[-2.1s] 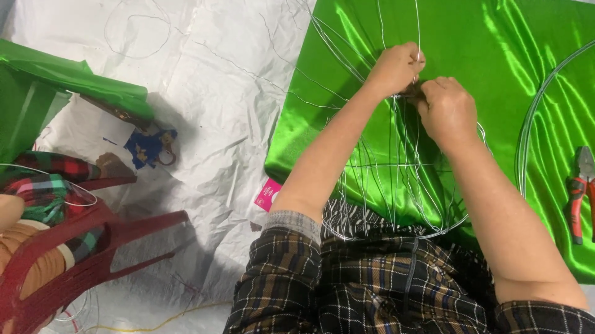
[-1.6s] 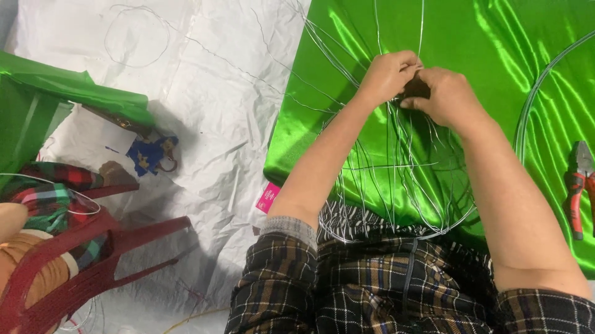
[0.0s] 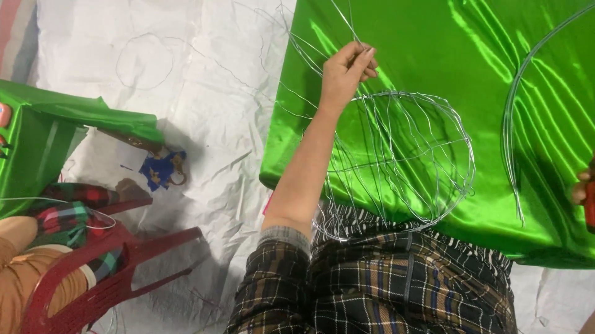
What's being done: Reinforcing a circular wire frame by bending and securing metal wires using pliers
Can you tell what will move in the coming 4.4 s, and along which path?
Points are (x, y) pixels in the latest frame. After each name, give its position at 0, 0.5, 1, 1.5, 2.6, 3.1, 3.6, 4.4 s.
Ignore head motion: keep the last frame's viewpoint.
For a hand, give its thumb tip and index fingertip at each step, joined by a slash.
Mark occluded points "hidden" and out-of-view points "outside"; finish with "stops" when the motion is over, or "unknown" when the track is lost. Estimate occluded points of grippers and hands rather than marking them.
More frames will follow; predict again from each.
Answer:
red-handled pliers: (589, 197) (448, 95) (406, 98) (408, 94) (408, 93) (400, 96) stops
thin silver wire strand: (342, 17) (347, 20) (359, 24) (362, 29) (353, 27) (353, 26) (348, 27) (354, 23)
right hand: outside/(585, 148) (473, 119)/(471, 81) (424, 121)/(425, 104) (423, 105)/(433, 106) (420, 107)/(427, 108) (414, 115)/(424, 98) (406, 113)/(402, 84) (414, 104)/(414, 78)

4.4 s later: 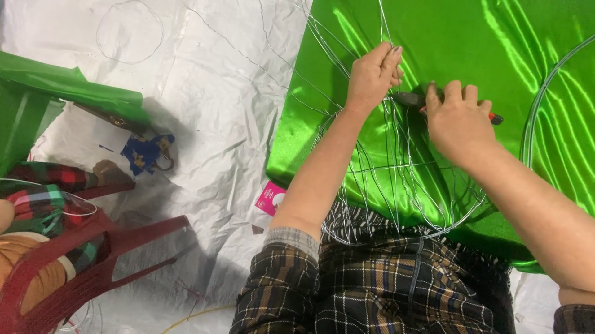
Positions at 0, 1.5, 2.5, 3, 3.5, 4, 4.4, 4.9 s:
thin silver wire strand: (383, 19) (394, 24) (376, 21) (378, 23) (390, 25) (393, 26) (396, 27) (389, 24)
right hand: (436, 112)/(437, 84) (419, 126)/(422, 85) (427, 124)/(427, 90) (437, 120)/(432, 89) (435, 117)/(432, 85) (436, 111)/(431, 83) (436, 112)/(430, 88) (442, 114)/(433, 85)

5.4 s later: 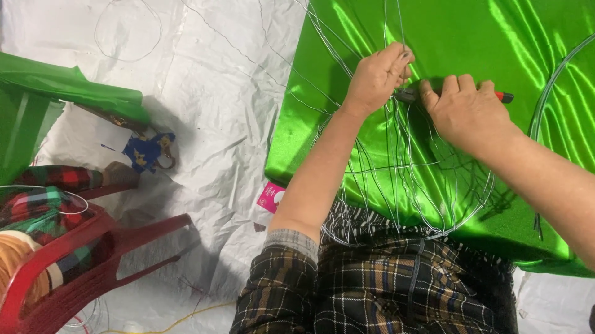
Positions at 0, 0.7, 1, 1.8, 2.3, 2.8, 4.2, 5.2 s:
red-handled pliers: (430, 96) (457, 115) (506, 168) (495, 176) (504, 188) (592, 192) hidden (592, 204)
thin silver wire strand: (401, 20) (409, 21) (377, 13) (295, 27) (252, 34) stops
thin silver wire strand: hidden hidden hidden hidden hidden hidden (570, 76) (438, 63)
left hand: (407, 58)/(410, 61) (411, 59)/(411, 68) (400, 33)/(404, 16) (282, 104)/(263, 76) (395, 128)/(396, 116) (512, 187)/(523, 183) (419, 114)/(432, 98) (400, 112)/(399, 91)
right hand: (443, 110)/(430, 78) (468, 131)/(466, 97) (518, 185)/(521, 147) (495, 196)/(511, 160) (501, 205)/(521, 170) (579, 211)/outside (535, 124)/(521, 120) (481, 16)/(469, 15)

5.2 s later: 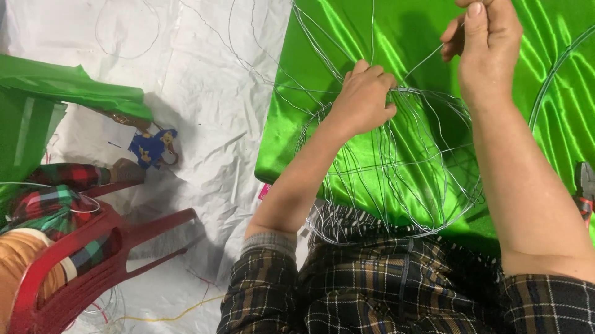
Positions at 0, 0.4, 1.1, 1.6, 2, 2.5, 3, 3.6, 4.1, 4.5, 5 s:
thin silver wire strand: (430, 56) (419, 54) (403, 19) (400, 23) (400, 23) (401, 22) (406, 22) (400, 19) (405, 18) (415, 16) (403, 17)
left hand: (391, 107)/(391, 85) (389, 102)/(391, 80) (401, 76)/(399, 80) (398, 75)/(399, 76) (398, 98)/(402, 71) (396, 87)/(402, 73) (402, 86)/(406, 75) (403, 72)/(403, 75) (402, 70)/(403, 72) (394, 75)/(402, 74) (402, 77)/(400, 80)
right hand: (475, 4)/(462, 3) outside/(430, 24) (417, 39)/(411, 13) (411, 99)/(418, 87) (413, 99)/(420, 96) (414, 97)/(420, 98) (420, 112)/(423, 92) (419, 113)/(426, 73) (416, 112)/(424, 75) (414, 113)/(423, 77) (418, 113)/(420, 85)

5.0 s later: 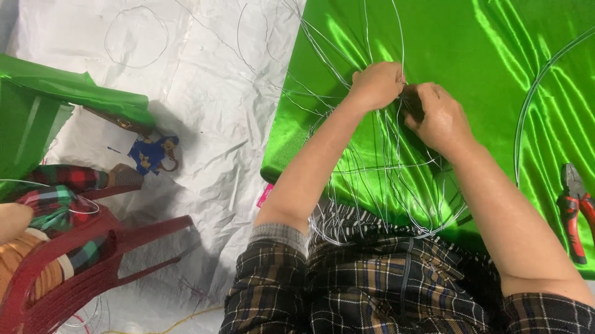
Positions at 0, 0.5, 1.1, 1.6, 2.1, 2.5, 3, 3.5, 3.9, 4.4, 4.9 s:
red-handled pliers: (575, 199) (575, 199) (575, 199) (575, 199) (575, 199) (575, 199) (575, 208) (562, 137) (441, 111) (442, 101) (432, 103)
left hand: (399, 85)/(397, 88) (399, 95)/(400, 83) (397, 94)/(401, 85) (399, 92)/(405, 84) (395, 101)/(397, 86) (397, 94)/(399, 79) (400, 93)/(399, 77) (408, 90)/(404, 75) (406, 93)/(403, 78) (404, 96)/(403, 79) (395, 94)/(403, 78)
right hand: (414, 119)/(416, 92) (415, 116)/(413, 93) (416, 112)/(417, 93) (419, 113)/(413, 95) (492, 153)/(509, 123) (552, 230)/(585, 196) (530, 218)/(546, 205) (550, 158)/(569, 113) (459, 120)/(454, 80) (452, 117)/(438, 79) (464, 121)/(409, 91)

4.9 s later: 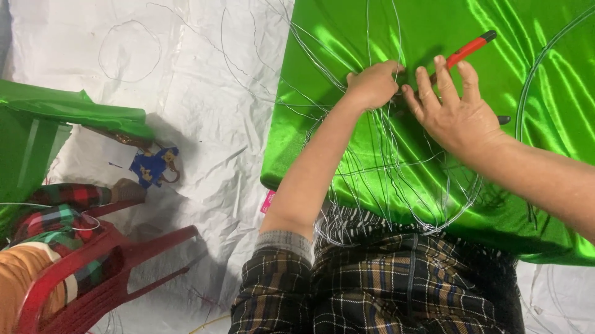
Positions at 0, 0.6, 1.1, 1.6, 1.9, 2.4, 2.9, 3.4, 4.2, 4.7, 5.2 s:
red-handled pliers: (430, 93) (429, 96) (429, 99) (428, 104) (429, 102) (425, 99) (427, 99) (427, 96) (428, 106) (436, 95) (429, 98)
left hand: (392, 86)/(399, 69) (394, 87)/(397, 76) (389, 86)/(397, 82) (393, 84)/(396, 83) (392, 83)/(395, 76) (395, 84)/(397, 76) (394, 83)/(394, 91) (394, 84)/(391, 96) (396, 74)/(388, 91) (396, 71)/(392, 93) (393, 75)/(390, 90)
right hand: (465, 108)/(406, 82) (459, 107)/(401, 87) (446, 107)/(403, 84) (444, 126)/(408, 88) (456, 121)/(406, 93) (445, 121)/(405, 88) (442, 110)/(405, 87) (456, 107)/(397, 90) (439, 122)/(410, 90) (460, 95)/(444, 90) (467, 98)/(449, 107)

